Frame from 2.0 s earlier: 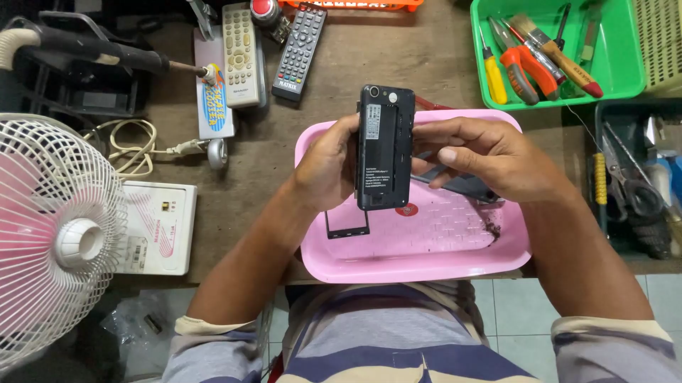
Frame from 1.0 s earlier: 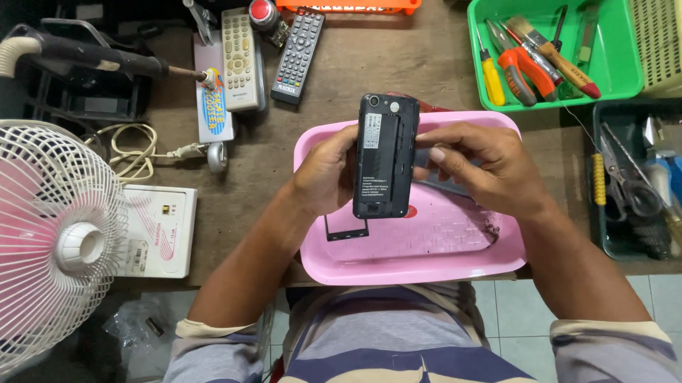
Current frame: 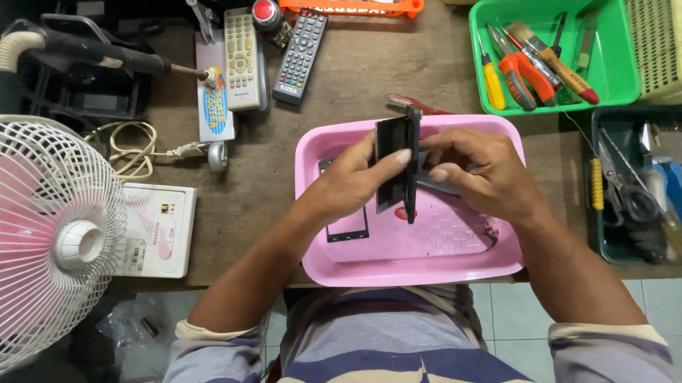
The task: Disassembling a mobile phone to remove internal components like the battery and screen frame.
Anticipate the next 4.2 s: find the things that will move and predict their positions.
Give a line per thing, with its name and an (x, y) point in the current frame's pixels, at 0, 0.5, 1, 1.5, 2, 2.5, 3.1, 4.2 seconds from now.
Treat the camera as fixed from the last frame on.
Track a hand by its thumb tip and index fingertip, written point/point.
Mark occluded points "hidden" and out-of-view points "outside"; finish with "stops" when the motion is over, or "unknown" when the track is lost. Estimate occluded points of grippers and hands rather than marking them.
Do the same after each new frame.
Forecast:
black smartphone with loose display panel: (405, 162) (414, 151) (416, 149) (419, 143) (417, 141) (409, 135) (414, 141) (417, 151)
left hand: (400, 155)/(409, 142) (404, 158)/(395, 111) (401, 156)/(392, 108) (384, 132)/(390, 108) (390, 142)/(396, 125) (383, 138)/(390, 125) (385, 142)/(393, 129) (393, 147)/(400, 138)
right hand: (428, 171)/(419, 150) (435, 153)/(427, 153) (442, 145)/(432, 150) (448, 140)/(435, 141) (442, 131)/(447, 111) (439, 134)/(436, 104) (434, 146)/(445, 127) (437, 140)/(447, 154)

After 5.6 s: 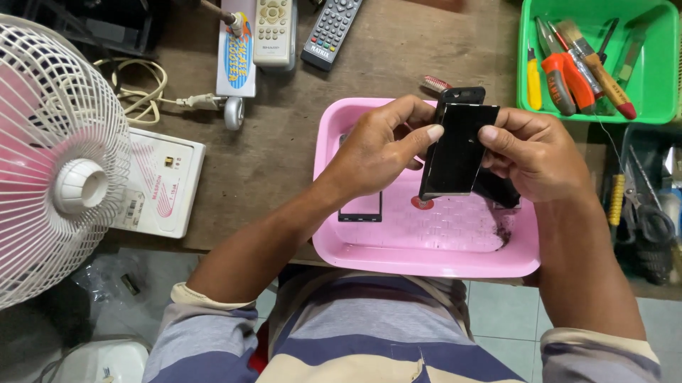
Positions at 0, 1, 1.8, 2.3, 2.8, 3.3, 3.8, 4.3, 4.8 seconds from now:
black smartphone with loose display panel: (455, 145) (464, 155) (466, 148) (466, 143) (463, 132) (463, 127) (473, 137) (473, 134) (468, 134)
left hand: (436, 131)/(441, 126) (459, 177)/(487, 139) (455, 173)/(481, 127) (448, 177)/(476, 113) (443, 172)/(472, 101) (441, 177)/(468, 98) (446, 194)/(478, 106) (453, 193)/(477, 90) (456, 199)/(478, 89)
right hand: (485, 131)/(478, 137) (504, 142)/(494, 148) (520, 155)/(503, 151) (511, 181)/(512, 167) (545, 193)/(517, 180) (535, 192)/(516, 177) (495, 198)/(474, 183) (495, 196)/(480, 176) (494, 186)/(486, 160)

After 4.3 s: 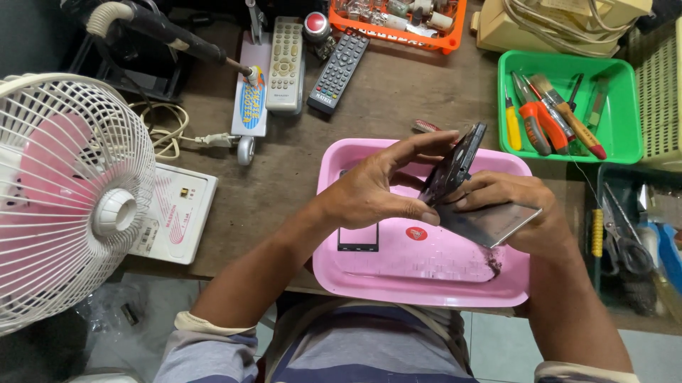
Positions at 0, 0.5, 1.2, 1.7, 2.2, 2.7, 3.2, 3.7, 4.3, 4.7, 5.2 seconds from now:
black smartphone with loose display panel: (453, 172) (450, 172) (442, 202) (437, 206) (435, 208) (433, 207) (435, 206) (434, 191) (433, 177) stops
left hand: (437, 223)/(454, 136) (440, 229)/(454, 135) (440, 219)/(459, 156) (444, 218)/(454, 155) (449, 220)/(461, 148) (448, 216)/(456, 151) (447, 218)/(456, 150) (444, 221)/(463, 149) (441, 218)/(455, 140) stops
right hand: (476, 226)/(462, 209) (476, 218)/(468, 195) (483, 218)/(475, 206) (481, 211)/(478, 206) (475, 206)/(476, 209) (479, 209)/(478, 208) (477, 206)/(477, 207) (475, 202)/(470, 192) (463, 199)/(471, 179) (463, 205)/(471, 189) (466, 207)/(468, 193)

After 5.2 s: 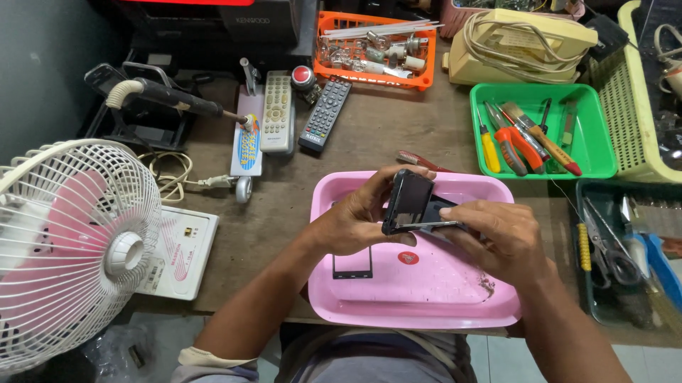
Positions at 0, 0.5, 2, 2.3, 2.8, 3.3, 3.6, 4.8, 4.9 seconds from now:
black smartphone with loose display panel: (408, 200) (407, 198) (409, 185) (410, 183) (417, 183) (411, 189) (411, 194) (424, 211) (424, 211)
left hand: (416, 243)/(423, 170) (415, 241)/(423, 169) (410, 205)/(398, 175) (416, 196)/(403, 173) (406, 190)/(414, 178) (397, 191)/(407, 187) (398, 192)/(405, 191) (409, 213)/(412, 220) (409, 214)/(409, 220)
right hand: (442, 229)/(441, 216) (442, 228)/(443, 215) (396, 238)/(410, 220) (424, 202)/(430, 181) (441, 194)/(438, 187) (427, 202)/(437, 164) (424, 207)/(430, 172) (419, 215)/(418, 188) (418, 216)/(416, 188)

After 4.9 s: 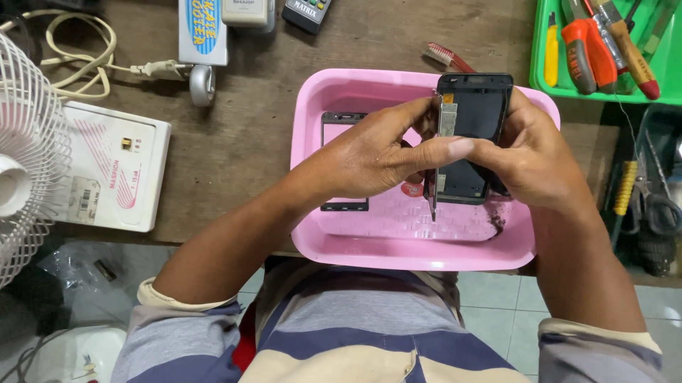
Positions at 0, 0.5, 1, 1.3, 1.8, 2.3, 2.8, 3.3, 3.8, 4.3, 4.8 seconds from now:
black smartphone with loose display panel: (470, 136) (475, 132) (474, 138) (474, 139) (471, 140) (472, 137) (471, 144) (471, 144) (471, 157) (471, 162) (469, 163)
left hand: (468, 144)/(451, 148) (471, 139)/(460, 143) (471, 154)/(460, 149) (473, 158)/(472, 140) (471, 158)/(470, 142) (468, 147)/(466, 140) (469, 161)/(467, 149) (469, 157)/(469, 147) (471, 174)/(472, 137) (468, 191)/(468, 126) (467, 192)/(469, 109)
right hand: (454, 140)/(455, 98) (470, 133)/(463, 108) (463, 140)/(465, 103) (460, 144)/(461, 102) (457, 144)/(457, 106) (462, 139)/(464, 89) (457, 146)/(463, 104) (454, 144)/(463, 102) (474, 126)/(489, 88) (466, 129)/(462, 117) (462, 129)/(462, 120)

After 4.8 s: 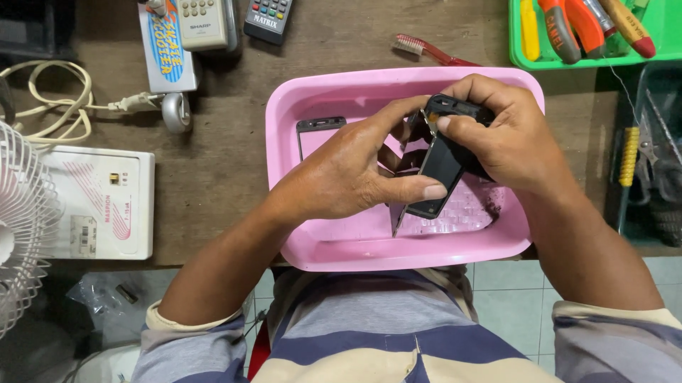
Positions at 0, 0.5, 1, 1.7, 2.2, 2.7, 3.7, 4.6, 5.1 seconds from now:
black smartphone with loose display panel: (445, 156) (446, 156) (448, 153) (454, 124) (460, 123) (452, 115) (427, 151) (405, 180) (401, 181)
left hand: (438, 191)/(437, 102) (440, 197)/(438, 100) (442, 190)/(436, 109) (445, 178)/(446, 109) (442, 154)/(442, 129) (444, 145)/(436, 117) (411, 150)/(422, 146) (422, 150)/(417, 164) (418, 150)/(413, 163)
right hand: (438, 121)/(437, 112) (438, 120)/(444, 118) (440, 116)/(441, 111) (475, 116)/(473, 94) (479, 125)/(478, 103) (469, 117)/(465, 88) (444, 157)/(442, 137) (445, 163)/(435, 143) (440, 165)/(427, 147)

